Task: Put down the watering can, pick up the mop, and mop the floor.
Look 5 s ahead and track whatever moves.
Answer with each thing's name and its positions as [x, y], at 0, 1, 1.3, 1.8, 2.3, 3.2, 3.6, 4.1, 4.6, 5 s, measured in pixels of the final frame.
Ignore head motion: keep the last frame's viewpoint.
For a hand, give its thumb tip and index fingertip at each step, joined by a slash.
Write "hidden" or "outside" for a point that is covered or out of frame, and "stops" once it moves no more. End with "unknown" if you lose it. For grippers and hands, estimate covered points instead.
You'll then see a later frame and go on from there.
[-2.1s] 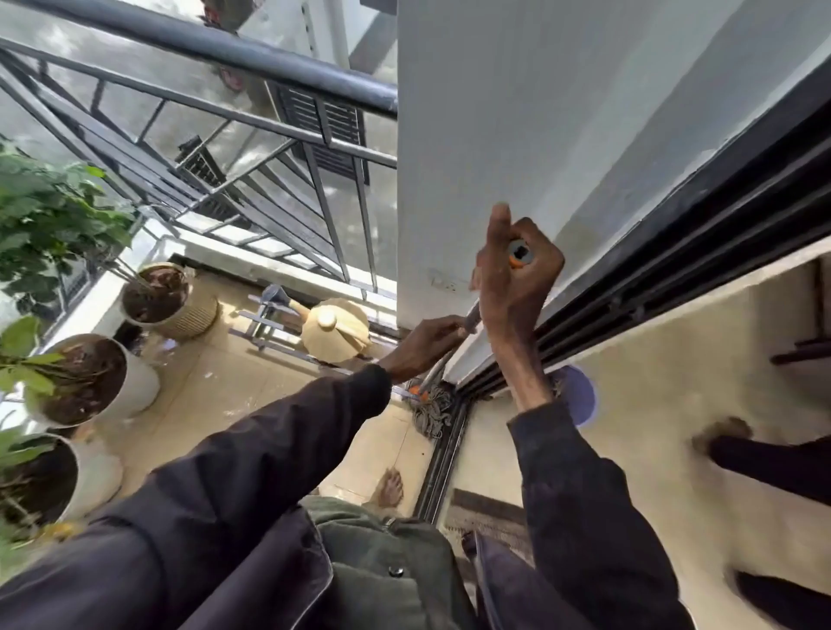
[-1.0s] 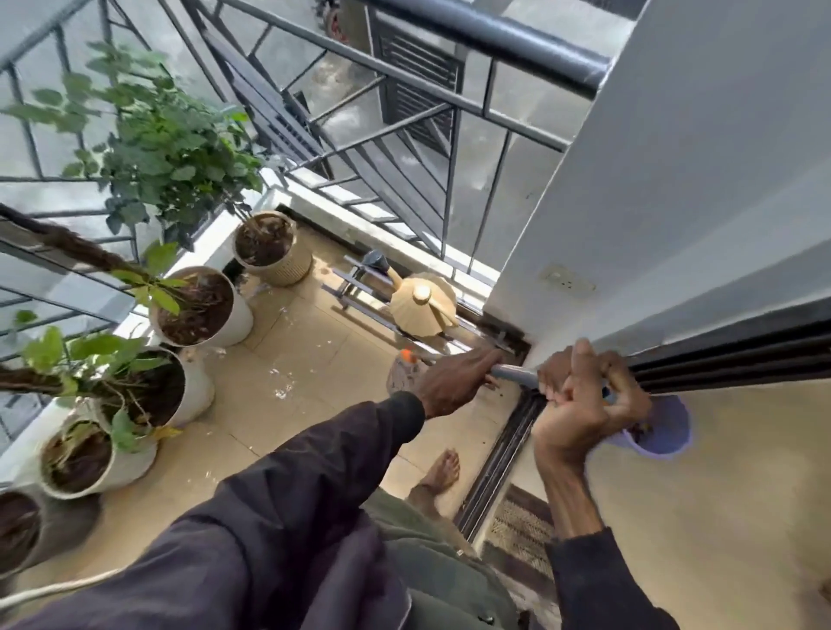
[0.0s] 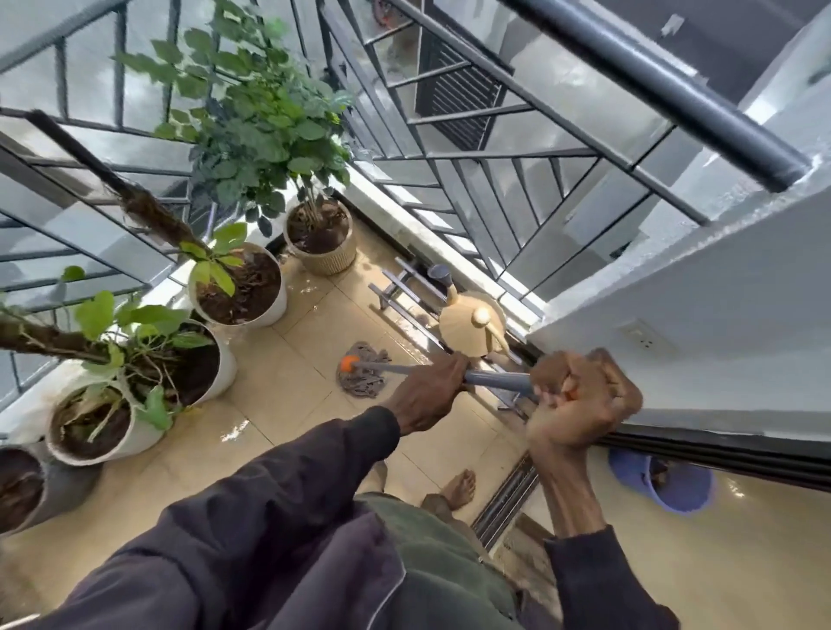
string mop with grey handle and orange collar: [403, 370] [337, 352] [341, 312] [342, 289] [296, 303] [366, 179] [366, 167] [367, 77] [362, 80] [371, 112]
left hand: [468, 376]/[465, 372] [414, 349]/[416, 341] [439, 306]/[435, 304] [402, 292]/[402, 291] [371, 287]/[371, 289] [403, 190]/[408, 186] [410, 175]/[415, 174] [413, 86]/[419, 89] [416, 93]/[415, 95] [422, 123]/[425, 126]
right hand: [557, 358]/[568, 387] [463, 295]/[472, 318] [489, 234]/[502, 262] [449, 245]/[436, 267] [406, 199]/[400, 217] [447, 69]/[451, 77] [460, 29]/[473, 29] outside outside outside

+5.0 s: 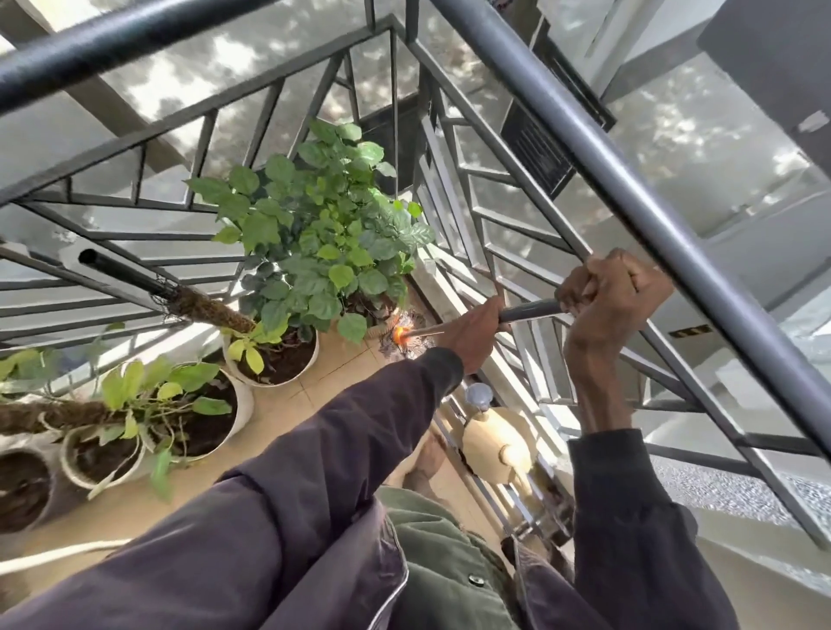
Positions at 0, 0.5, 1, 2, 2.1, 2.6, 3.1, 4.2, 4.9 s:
string mop with grey handle and orange collar: [438, 330] [405, 391] [464, 316] [412, 381] [405, 389] [448, 371] [378, 416] [285, 394] [258, 464]
left hand: [495, 319]/[499, 323] [469, 373]/[474, 372] [529, 318]/[531, 320] [473, 359]/[474, 365] [458, 374]/[466, 371] [502, 357]/[507, 368] [440, 392]/[439, 410] [360, 374]/[360, 373] [340, 430]/[351, 422]
right hand: [576, 261]/[582, 281] [570, 322]/[587, 346] [635, 278]/[657, 298] [562, 314]/[567, 333] [548, 329]/[560, 347] [578, 336]/[583, 364] [492, 372]/[504, 398] [371, 360]/[362, 396] [382, 400]/[380, 434]

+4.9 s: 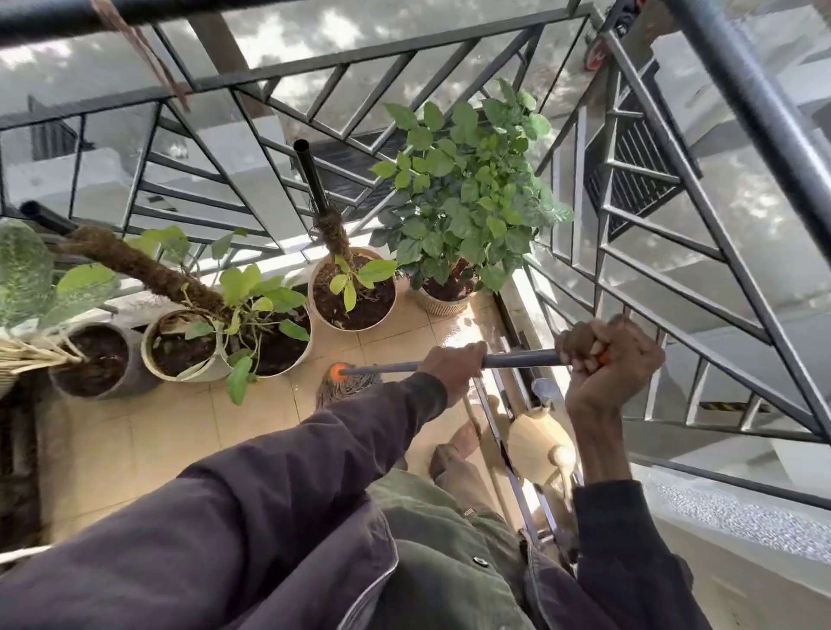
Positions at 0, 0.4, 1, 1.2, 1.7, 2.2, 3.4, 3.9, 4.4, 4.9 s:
string mop with grey handle and orange collar: [409, 366] [437, 284] [415, 312] [392, 352] [306, 472] [284, 495] [246, 469] [233, 462] [253, 359] [229, 397]
left hand: [463, 366]/[476, 361] [476, 292]/[494, 275] [466, 308]/[475, 304] [447, 344]/[458, 332] [368, 444]/[376, 428] [374, 446]/[388, 428] [329, 437]/[335, 426] [338, 429]/[349, 416] [315, 356]/[331, 339] [315, 368]/[323, 360]
right hand: [580, 325]/[594, 346] [559, 233]/[569, 250] [536, 253]/[541, 276] [529, 298]/[535, 317] [430, 433]/[430, 461] [425, 492]/[438, 564] [368, 417]/[362, 440] [361, 424]/[367, 461] [320, 334]/[308, 364] [319, 331]/[293, 357]

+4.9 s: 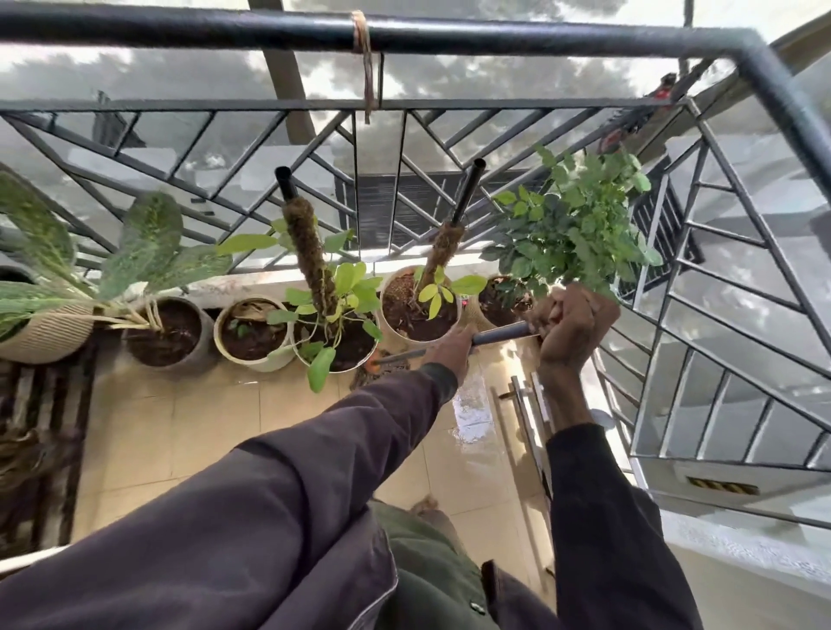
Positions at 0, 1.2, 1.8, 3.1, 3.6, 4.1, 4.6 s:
string mop with grey handle and orange collar: [415, 353] [308, 491] [241, 416] [156, 402] [159, 416] [119, 486] [126, 447]
left hand: [469, 346]/[473, 341] [371, 456]/[386, 434] [309, 402]/[317, 388] [249, 398]/[264, 386] [254, 393]/[264, 383] [228, 451]/[239, 432] [251, 420]/[260, 411]
right hand: [546, 298]/[545, 309] [450, 464]/[466, 517] [336, 389]/[314, 417] [186, 395]/[164, 421] [214, 368]/[183, 398] [227, 421]/[213, 449] [180, 418]/[172, 460]

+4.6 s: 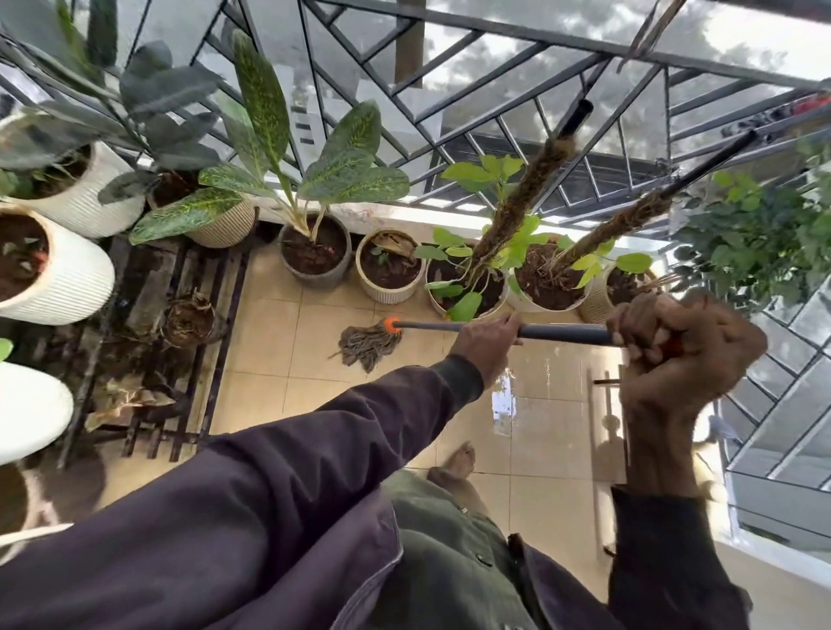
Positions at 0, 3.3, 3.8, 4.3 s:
string mop with grey handle and orange collar: [448, 327] hidden [263, 291] [161, 284]

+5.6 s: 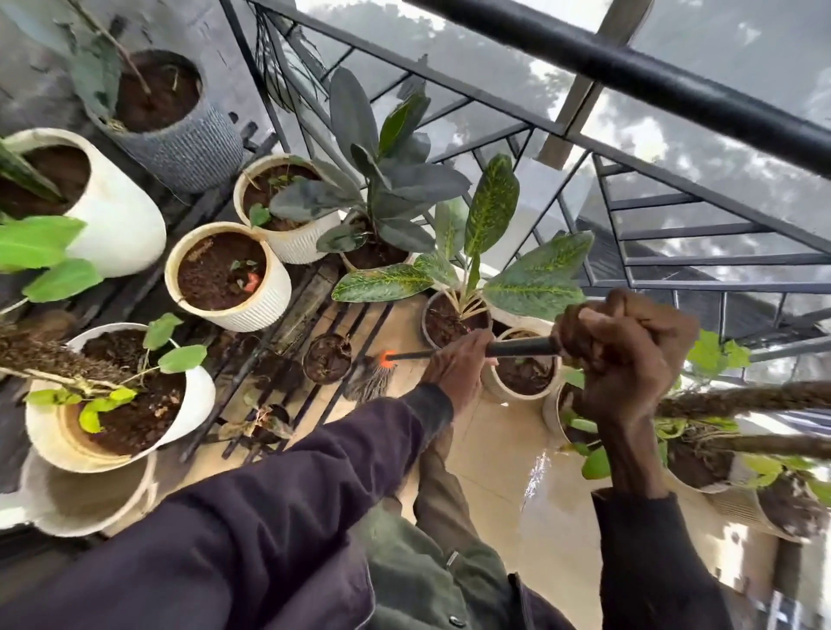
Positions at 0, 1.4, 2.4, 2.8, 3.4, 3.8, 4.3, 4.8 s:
string mop with grey handle and orange collar: [426, 355] [461, 312] [353, 432] [307, 522] outside outside outside outside
left hand: [479, 353]/[492, 344] [503, 318]/[510, 304] [392, 408]/[382, 383] unknown
right hand: [573, 311]/[602, 343] [615, 241]/[657, 247] [448, 373]/[443, 378] unknown

